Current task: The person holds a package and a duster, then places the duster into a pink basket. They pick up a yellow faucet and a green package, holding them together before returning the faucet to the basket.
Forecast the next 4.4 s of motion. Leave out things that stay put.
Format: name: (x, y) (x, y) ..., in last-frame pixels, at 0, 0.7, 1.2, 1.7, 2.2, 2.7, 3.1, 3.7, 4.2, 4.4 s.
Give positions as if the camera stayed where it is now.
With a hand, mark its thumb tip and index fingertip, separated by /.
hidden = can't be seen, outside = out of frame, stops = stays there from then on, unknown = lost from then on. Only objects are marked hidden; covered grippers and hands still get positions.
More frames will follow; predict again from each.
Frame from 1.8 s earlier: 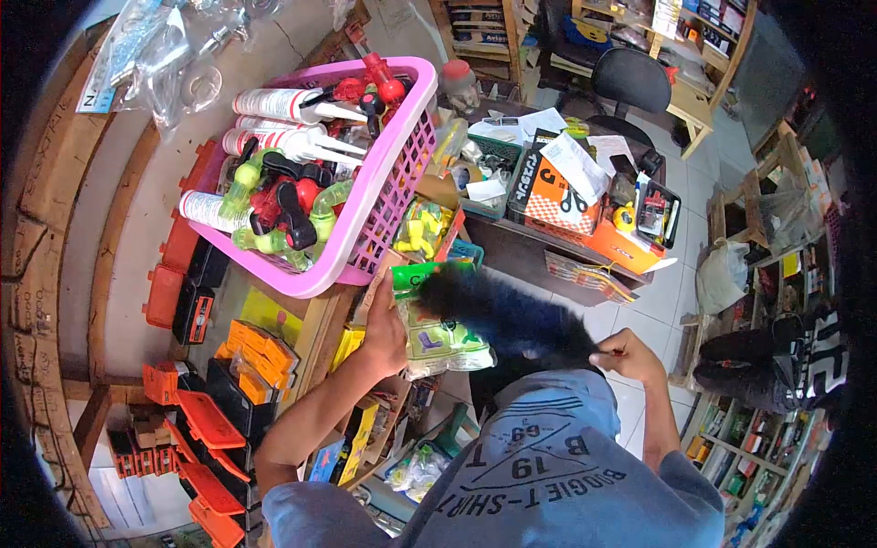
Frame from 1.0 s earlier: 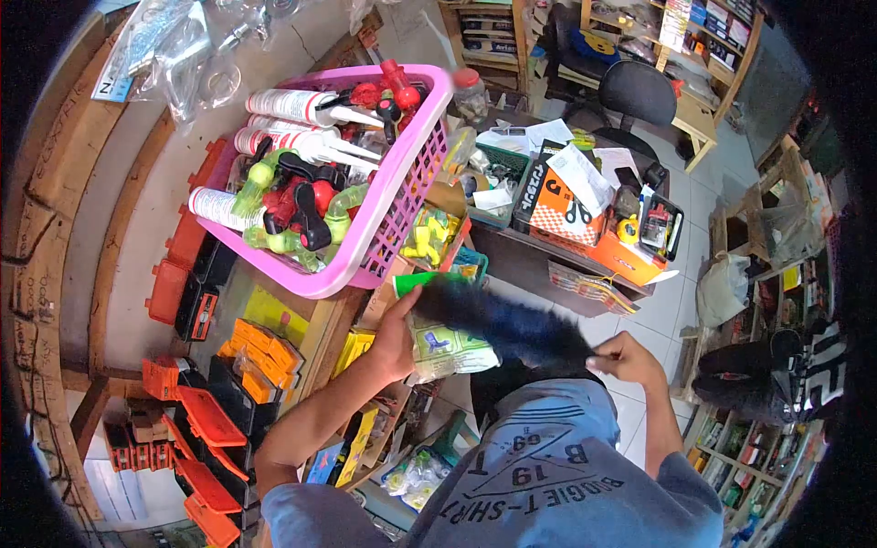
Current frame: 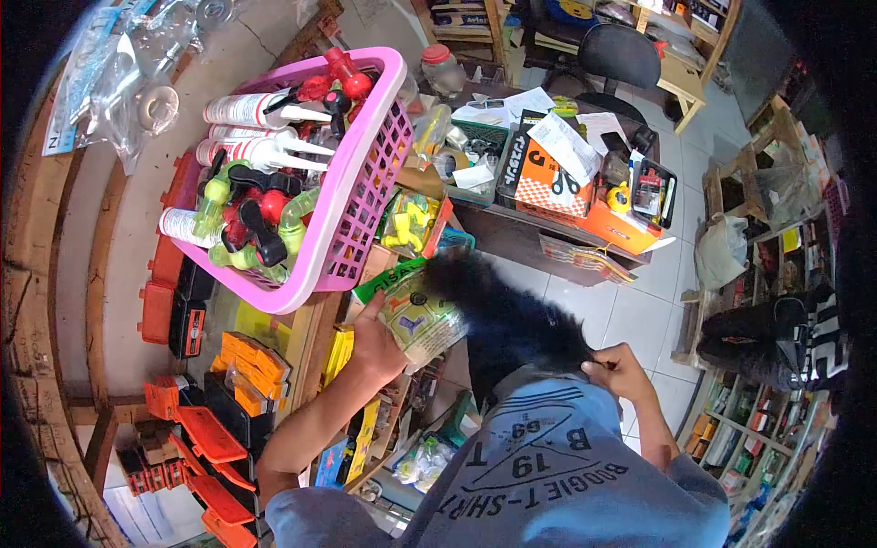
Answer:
dark blue feather duster: (507, 314) (510, 318) (507, 351) (501, 349) (497, 367) (502, 375) (502, 298) (497, 347) (496, 333) (496, 355)
green CISAL package: (414, 314) (435, 326) (426, 314) (433, 318) (435, 324) (433, 326) (440, 338) (436, 319) stops
left hand: (383, 289)/(420, 281) (384, 284)/(436, 286) (375, 280)/(422, 274) (381, 279)/(440, 288) (382, 282)/(437, 291) (381, 280)/(439, 287) (389, 285)/(441, 297) stops
right hand: (583, 376)/(601, 380) (601, 361)/(618, 367) (607, 354)/(631, 359) (605, 348)/(625, 347) (607, 344)/(610, 338) (609, 350)/(608, 343) (607, 341)/(626, 335) (605, 333)/(628, 326) (604, 330)/(615, 326) (608, 343)/(605, 335)

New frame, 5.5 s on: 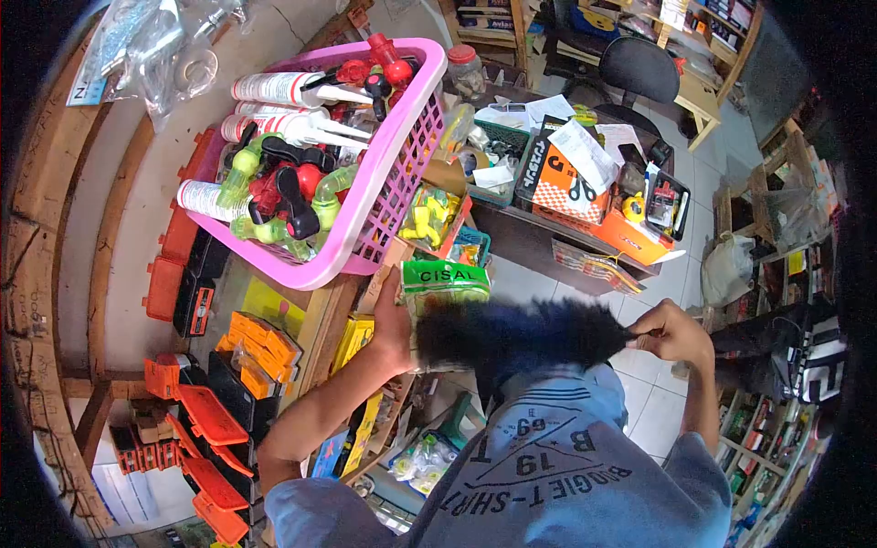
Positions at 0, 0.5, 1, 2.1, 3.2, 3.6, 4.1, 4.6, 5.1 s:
dark blue feather duster: (523, 336) (531, 307) (532, 303) (529, 337) (556, 279) (544, 341) (531, 363) (525, 344) (516, 342)
green CISAL package: (447, 310) (450, 321) (454, 327) (450, 311) (454, 320) (451, 317) (445, 312) (439, 311) (437, 306)
left hand: (397, 263)/(467, 273) (400, 265)/(464, 273) (417, 279)/(457, 284) (399, 269)/(458, 274) stops
right hand: (633, 351)/(629, 342) (635, 351)/(646, 344) (636, 347)/(634, 341) (631, 343)/(649, 350) (637, 346)/(659, 353) (635, 354)/(656, 359) (628, 355)/(640, 356) (623, 357)/(624, 353) (616, 351)/(626, 352)

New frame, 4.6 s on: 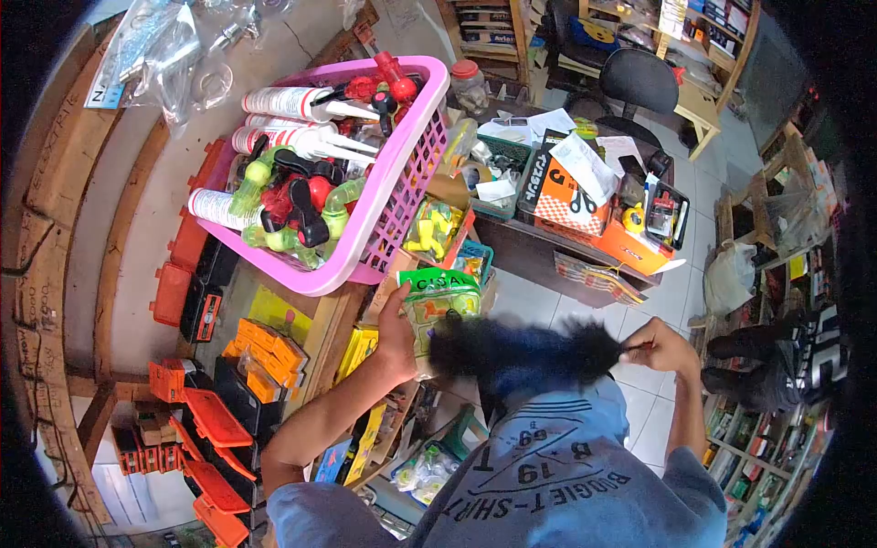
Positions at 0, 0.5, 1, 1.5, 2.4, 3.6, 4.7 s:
dark blue feather duster: (526, 352) (517, 350) (497, 356) (499, 368) (521, 319) (509, 354) (533, 293)
green CISAL package: (443, 319) (440, 315) (420, 301) (422, 289) (424, 305) (437, 308) (433, 317)
left hand: (410, 282)/(457, 284) (408, 284)/(454, 283) (380, 286)/(419, 269) (377, 278)/(411, 260) (387, 287)/(422, 271) (389, 287)/(427, 278) (397, 290)/(434, 282)
right hand: (623, 364)/(624, 360) (615, 357)/(626, 359) (584, 373)/(608, 378) (584, 381)/(598, 385) (581, 375)/(598, 385) (590, 375)/(610, 381) (603, 362)/(618, 372)

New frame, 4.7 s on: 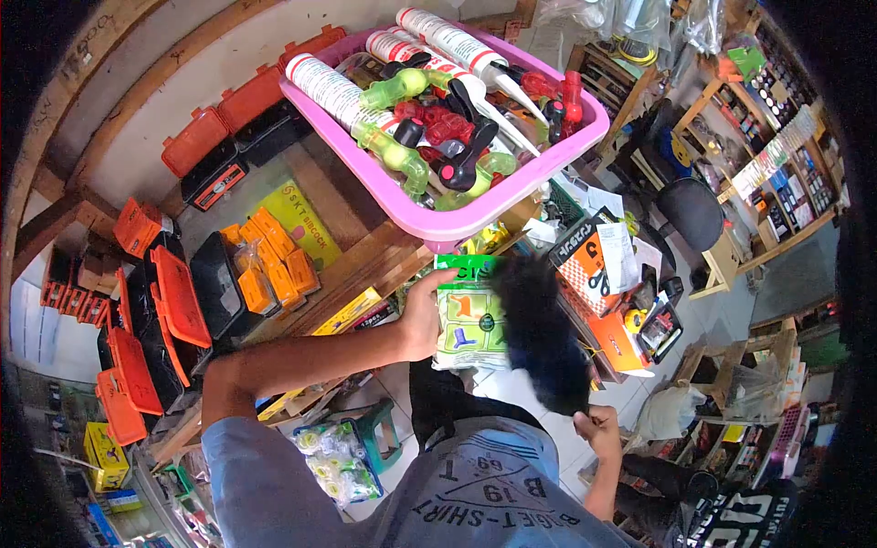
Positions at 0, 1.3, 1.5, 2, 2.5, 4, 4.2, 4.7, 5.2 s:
dark blue feather duster: (543, 336) (578, 272) (556, 258) (524, 258) (605, 232) (510, 390) (522, 375) (537, 355) (546, 357)
green CISAL package: (473, 312) (486, 350) (478, 360) (468, 375) (506, 378) (498, 323) (496, 330) (496, 349) (493, 341)
left hand: (455, 271)/(489, 283) (477, 303)/(499, 315) (482, 311)/(496, 330) (457, 311)/(475, 338) (491, 409)/(515, 342) (466, 274)/(510, 309) (466, 285)/(506, 314) (473, 286)/(519, 328) (470, 287)/(512, 326)
right hand: (573, 421)/(580, 435) (560, 374)/(562, 384) (539, 376)/(537, 367) (527, 379)/(535, 386) (539, 348)/(535, 389) (590, 448)/(583, 429) (589, 442)/(585, 422) (590, 435)/(589, 414) (591, 440)/(589, 422)

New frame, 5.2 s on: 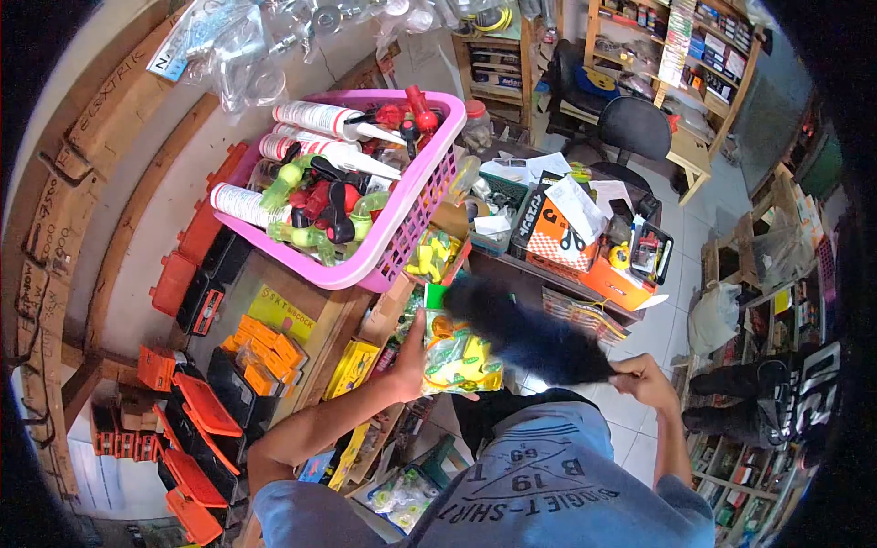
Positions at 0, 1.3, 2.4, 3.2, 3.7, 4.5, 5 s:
dark blue feather duster: (530, 334) (505, 347) (515, 343) (509, 331) (502, 353) (496, 362) (500, 387)
green CISAL package: (462, 342) (462, 355) (464, 347) (460, 349) (459, 349) (449, 316) (450, 320)
left hand: (418, 307)/(476, 322) (422, 311)/(475, 334) (414, 308)/(475, 329) (411, 307)/(469, 325) (415, 312)/(468, 331) (398, 289)/(462, 296) (413, 294)/(470, 308)
right hand: (612, 389)/(601, 374) (595, 376)/(583, 364) (608, 361)/(600, 360) (603, 362)/(597, 364) (594, 364)/(603, 370) (587, 398)/(578, 387) (596, 401)/(586, 392)

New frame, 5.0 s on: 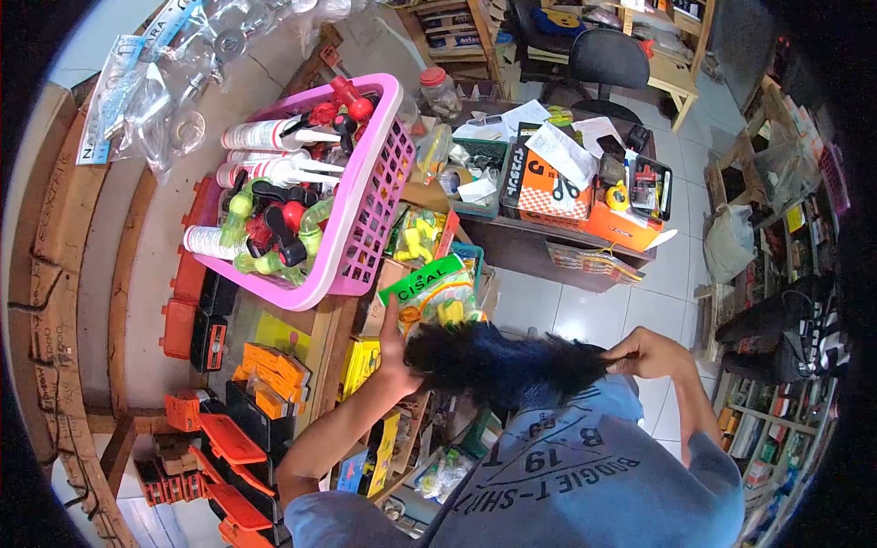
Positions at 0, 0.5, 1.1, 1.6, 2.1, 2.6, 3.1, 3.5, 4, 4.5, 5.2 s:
dark blue feather duster: (507, 366) (506, 366) (515, 324) (497, 348) (514, 332) (526, 347) (519, 342) (519, 318) (508, 323) (536, 225) (456, 243)
green CISAL package: (436, 310) (432, 308) (431, 319) (435, 309) (428, 314) (450, 327) (453, 332) (459, 341) (460, 350) (454, 331) (456, 332)
left hand: (390, 292)/(455, 292) (390, 289)/(452, 286) (390, 290)/(449, 283) (388, 293)/(443, 284) (393, 290)/(445, 281) (411, 307)/(458, 306) (416, 308)/(460, 310) (412, 311)/(461, 321) (427, 319)/(467, 335) (426, 316)/(461, 316) (443, 319)/(465, 321)
right hand: (611, 365)/(600, 357) (614, 363)/(603, 354) (618, 362)/(610, 356) (597, 374)/(592, 366) (613, 364)/(612, 364) (626, 353)/(651, 353) (621, 351)/(642, 355) (618, 346)/(638, 351) (607, 346)/(611, 351) (574, 326)/(573, 327) (507, 340)/(509, 343)

